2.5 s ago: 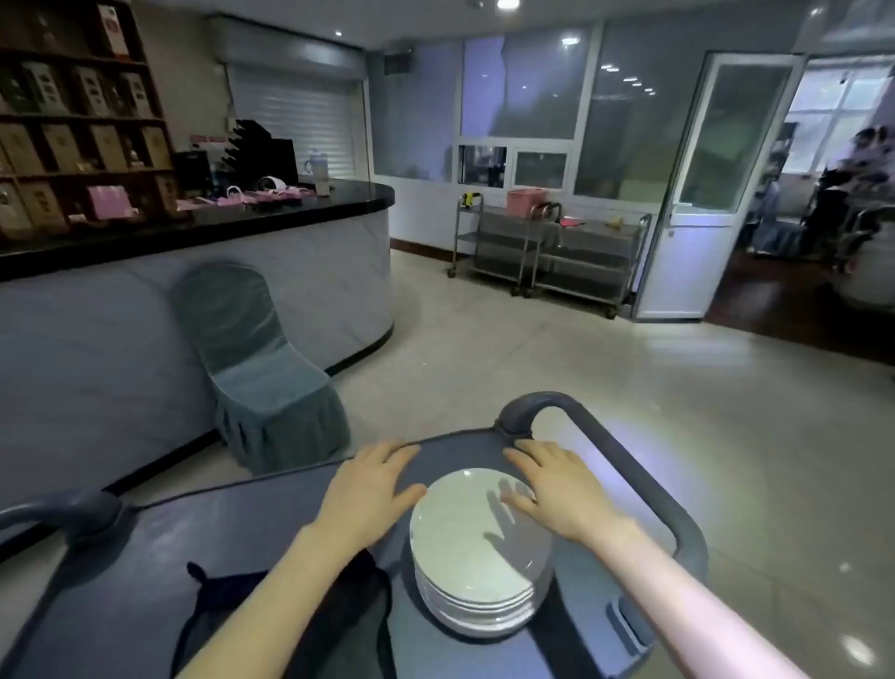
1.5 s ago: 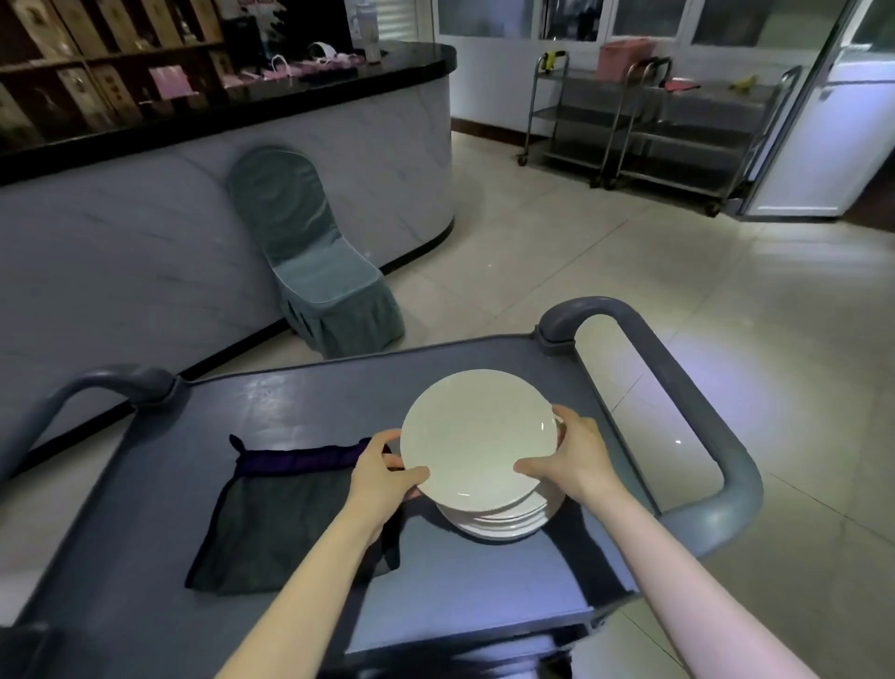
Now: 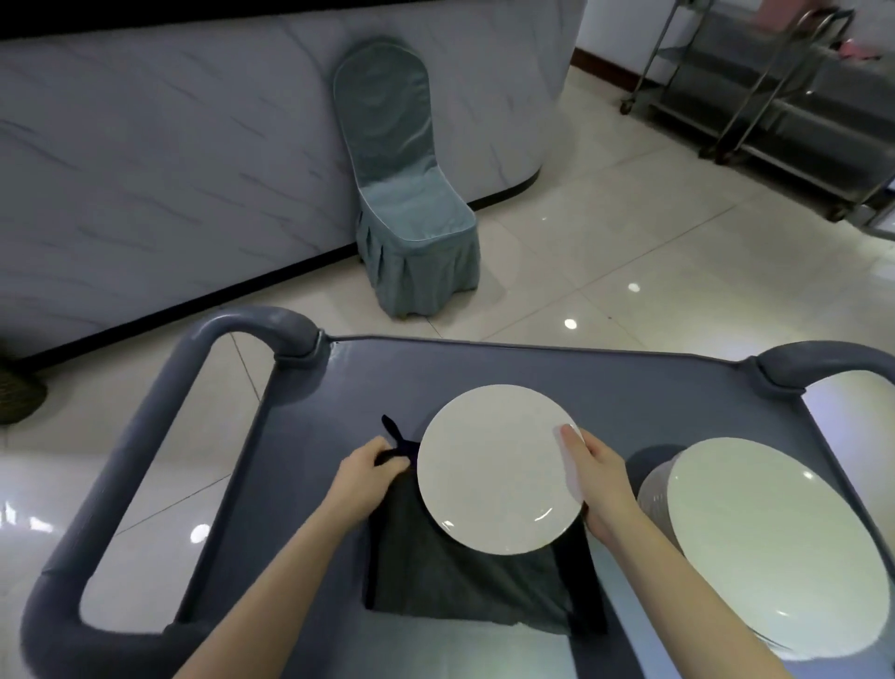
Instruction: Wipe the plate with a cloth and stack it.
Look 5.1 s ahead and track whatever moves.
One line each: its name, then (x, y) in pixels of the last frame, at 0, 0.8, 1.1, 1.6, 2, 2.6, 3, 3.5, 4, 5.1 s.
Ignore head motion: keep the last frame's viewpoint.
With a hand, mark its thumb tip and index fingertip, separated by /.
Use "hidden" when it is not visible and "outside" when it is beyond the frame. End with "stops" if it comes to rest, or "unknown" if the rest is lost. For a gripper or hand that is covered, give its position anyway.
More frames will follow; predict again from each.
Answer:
white round plate: (501, 469) (528, 459) (537, 447) (535, 439) (562, 425) (592, 431) (557, 461) (571, 446) (589, 458) (633, 497)
purple and gray cloth: (468, 567) (490, 477) (493, 485) (477, 498) (491, 506) (509, 507) (493, 455) (522, 534) (512, 521) (506, 543)
left hand: (403, 458)/(390, 468) (512, 497)/(537, 483) (517, 532)/(530, 515) (556, 490)/(567, 439) (577, 516)/(600, 469) (556, 499)/(578, 443) (562, 435)/(578, 382) (618, 544)/(643, 485) (549, 486)/(569, 432) (529, 407)/(519, 432)
right hand: (563, 429)/(551, 430) (585, 420)/(573, 421) (604, 409)/(587, 416) (605, 407)/(582, 420) (641, 390)/(622, 392) (676, 387)/(655, 390) (635, 413)/(611, 417) (662, 410)/(630, 413) (672, 408)/(649, 425) (681, 408)/(659, 401)

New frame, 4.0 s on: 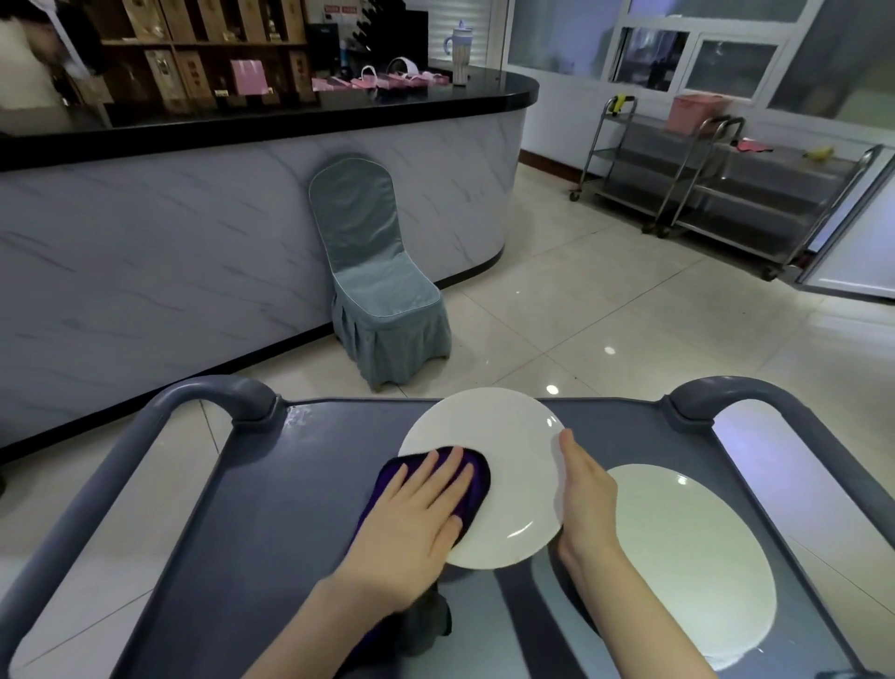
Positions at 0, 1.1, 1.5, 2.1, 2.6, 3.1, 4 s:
white round plate: (484, 477) (511, 502) (496, 544) (496, 535) (479, 452) (502, 470) (514, 518)
purple and gray cloth: (410, 532) (403, 552) (401, 549) (400, 545) (413, 535) (425, 545) (418, 536)
left hand: (456, 509)/(473, 459) (437, 440)/(431, 462) (467, 456)/(454, 463) (467, 441)/(452, 457) (400, 412)/(402, 443) (422, 431)/(424, 459) (473, 427)/(463, 445)
right hand: (556, 431)/(538, 447) (546, 425)/(527, 420) (495, 448)/(477, 445) (498, 439)/(484, 442) (537, 405)/(538, 398) (555, 406)/(550, 436) (516, 422)/(543, 457)

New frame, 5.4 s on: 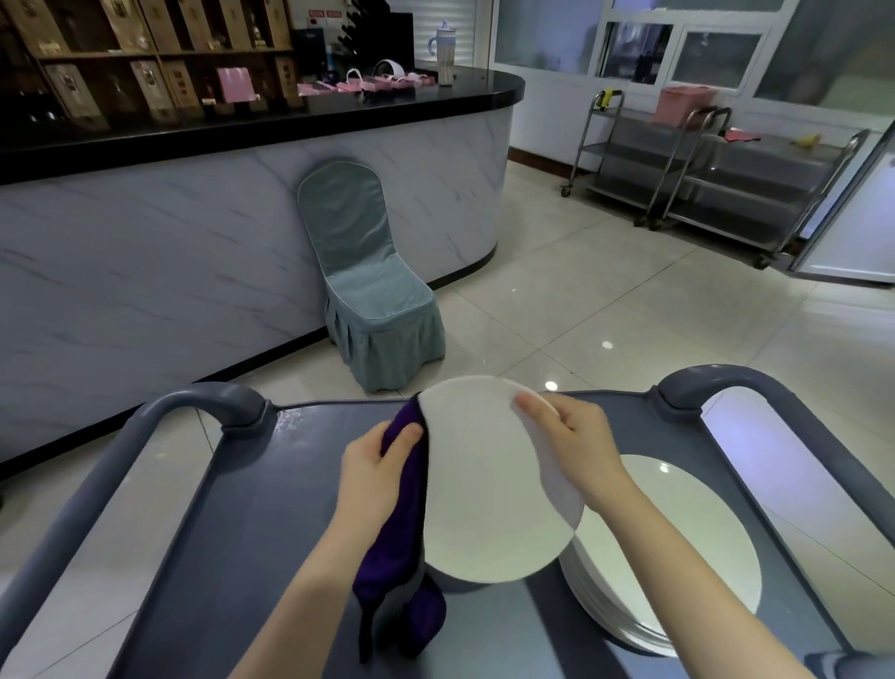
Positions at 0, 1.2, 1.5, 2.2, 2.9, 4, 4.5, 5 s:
white round plate: (492, 479) (488, 509) (468, 454) (462, 438) (465, 449) (474, 451) (503, 432) (503, 438)
purple and gray cloth: (399, 529) (384, 536) (405, 540) (393, 538) (411, 509) (429, 502) (432, 527) (423, 540)
left hand: (414, 426)/(419, 448) (443, 425)/(443, 440) (389, 429)/(403, 447) (382, 416)/(393, 440) (483, 433)/(471, 381) (498, 446)/(501, 383) (449, 424)/(439, 373) (435, 430)/(428, 381)
right hand: (518, 395)/(556, 432) (463, 419)/(506, 441) (519, 387)/(543, 429) (494, 494)/(460, 469) (487, 425)/(463, 415) (509, 416)/(483, 399) (560, 396)/(522, 392) (558, 400)/(522, 397)

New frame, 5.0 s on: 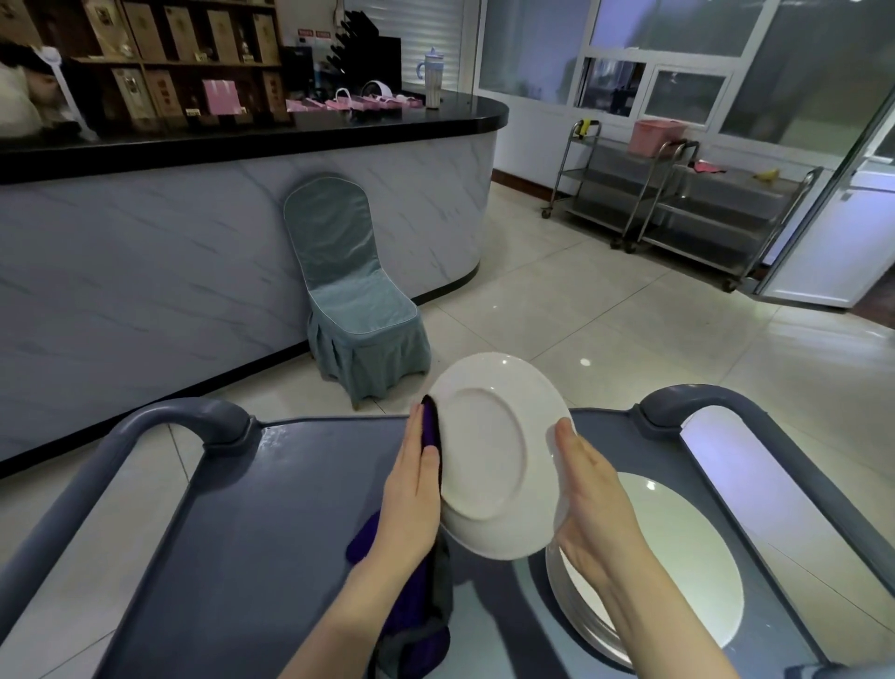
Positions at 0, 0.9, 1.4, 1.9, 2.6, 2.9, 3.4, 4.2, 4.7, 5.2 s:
white round plate: (499, 456) (492, 404) (479, 409) (460, 466) (484, 456) (474, 467) (493, 458) (462, 448) (334, 497) (285, 553)
purple and gray cloth: (417, 560) (422, 561) (422, 552) (408, 516) (412, 540) (411, 517) (414, 516) (429, 570) stops
left hand: (429, 448)/(423, 400) (498, 514)/(483, 450) (503, 538)/(511, 461) (490, 464)/(507, 408) (456, 461)/(444, 410) (476, 451)/(471, 398) (481, 440)/(475, 389) (406, 437)/(420, 434) (270, 512)/(272, 488) (210, 581)/(220, 545)
right hand: (553, 420)/(517, 416) (562, 382)/(526, 379) (544, 380)/(516, 383) (511, 429)/(485, 420) (545, 418)/(508, 413) (530, 429)/(496, 423) (551, 421)/(515, 415) (473, 462)/(456, 439) (344, 507)/(344, 477) (355, 547)/(347, 524)

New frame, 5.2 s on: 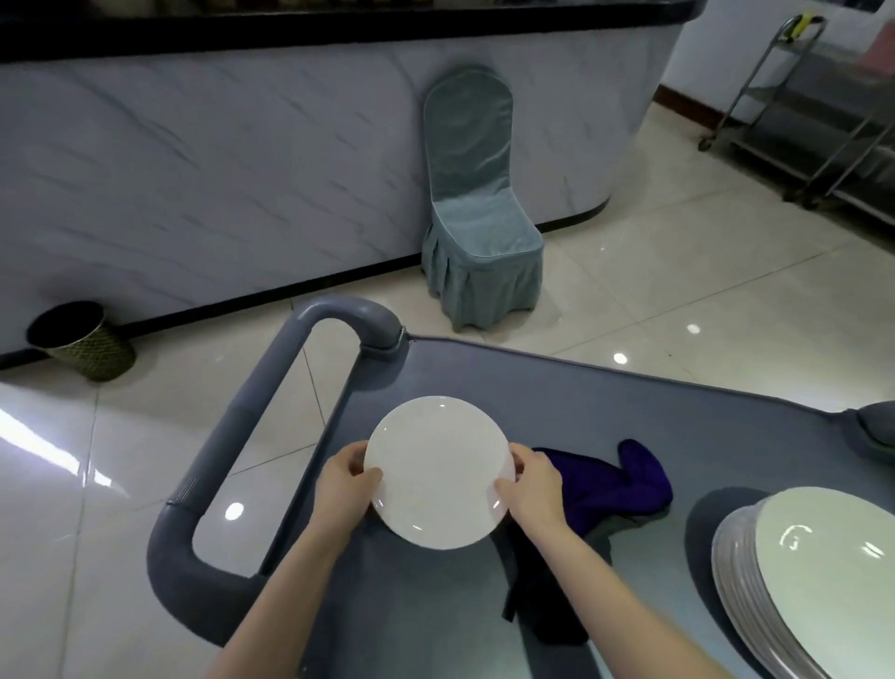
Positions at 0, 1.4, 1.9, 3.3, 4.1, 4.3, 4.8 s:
white round plate: (842, 584) (823, 594) (804, 581) (668, 514) (650, 480) (661, 483) (649, 485)
purple and gray cloth: (583, 511) (583, 511) (583, 511) (554, 551) (654, 489) (672, 505) (664, 514)
left hand: (374, 479)/(384, 449) (831, 577)/(800, 534) (791, 586)/(775, 521) (563, 452)/(552, 450) (766, 545)/(742, 541) (729, 507)/(734, 454) (761, 498)/(766, 436)
right hand: (506, 485)/(497, 460) outside outside (766, 485)/(743, 498) (763, 463)/(739, 483) (783, 464)/(769, 489) (787, 463)/(749, 465)

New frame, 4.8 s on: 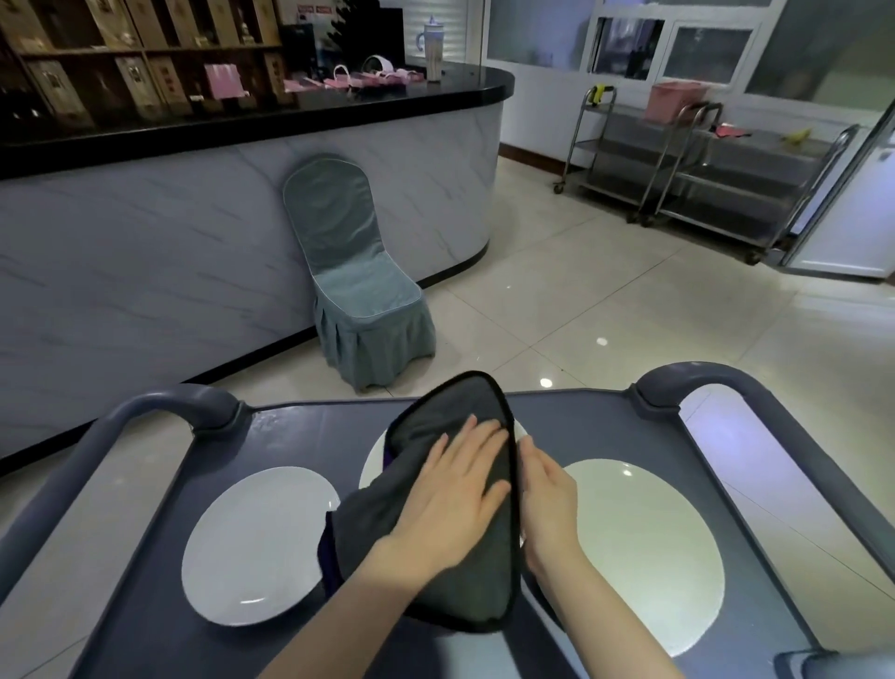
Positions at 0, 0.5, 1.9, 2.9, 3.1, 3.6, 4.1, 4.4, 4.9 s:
white round plate: (450, 490) (469, 488) (494, 469) (518, 484) (514, 490) (499, 480) (507, 479) (475, 438) (492, 518)
purple and gray cloth: (434, 511) (427, 526) (437, 513) (458, 513) (448, 505) (440, 499) (437, 489) (433, 501) (429, 496)
left hand: (502, 474)/(503, 421) (502, 534)/(518, 468) (531, 527)/(548, 471) (447, 428)/(450, 439) (461, 418)/(460, 418) (428, 416)/(429, 441) (444, 400)/(446, 413) (397, 419)/(412, 435) (462, 424)/(452, 442)
right hand: (521, 440)/(495, 449) (548, 441)/(530, 460) (581, 423)/(552, 447) (581, 429)/(573, 448) (558, 422)/(542, 427) (554, 418)/(538, 424) (541, 392)/(538, 415) (545, 417)/(540, 410) (479, 413)/(521, 443)

